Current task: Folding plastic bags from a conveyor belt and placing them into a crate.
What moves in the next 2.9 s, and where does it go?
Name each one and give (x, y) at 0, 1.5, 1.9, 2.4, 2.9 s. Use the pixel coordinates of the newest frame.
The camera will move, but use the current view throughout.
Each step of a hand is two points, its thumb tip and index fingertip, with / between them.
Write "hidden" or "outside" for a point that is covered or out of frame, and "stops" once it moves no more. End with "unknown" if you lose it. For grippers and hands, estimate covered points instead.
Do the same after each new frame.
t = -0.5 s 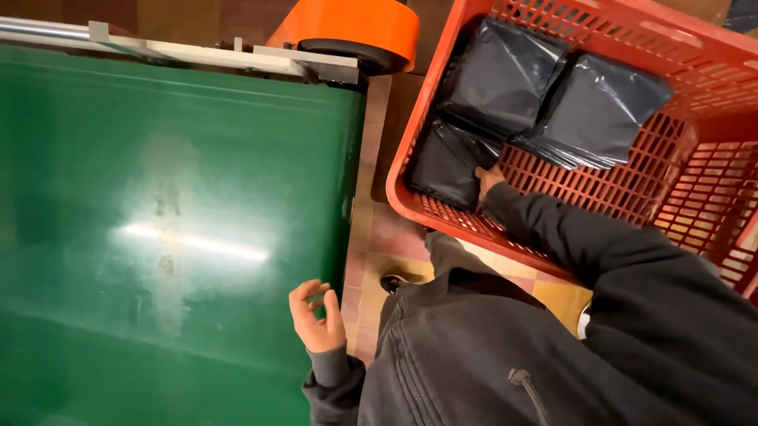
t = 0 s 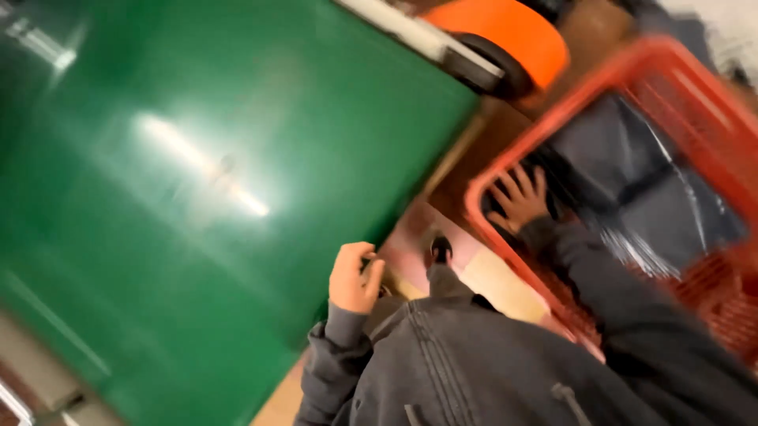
flat dark gray plastic bag: hidden hidden (262, 164) (327, 205) (300, 283)
left hand: (379, 261)/(370, 248) (301, 389)/(292, 381) (286, 366)/(263, 360) (301, 356)/(261, 347) (367, 336)/(371, 319)
right hand: (487, 212)/(486, 184) (414, 216)/(419, 216) (427, 220)/(434, 222) (426, 221)/(440, 226) (466, 241)/(473, 216)

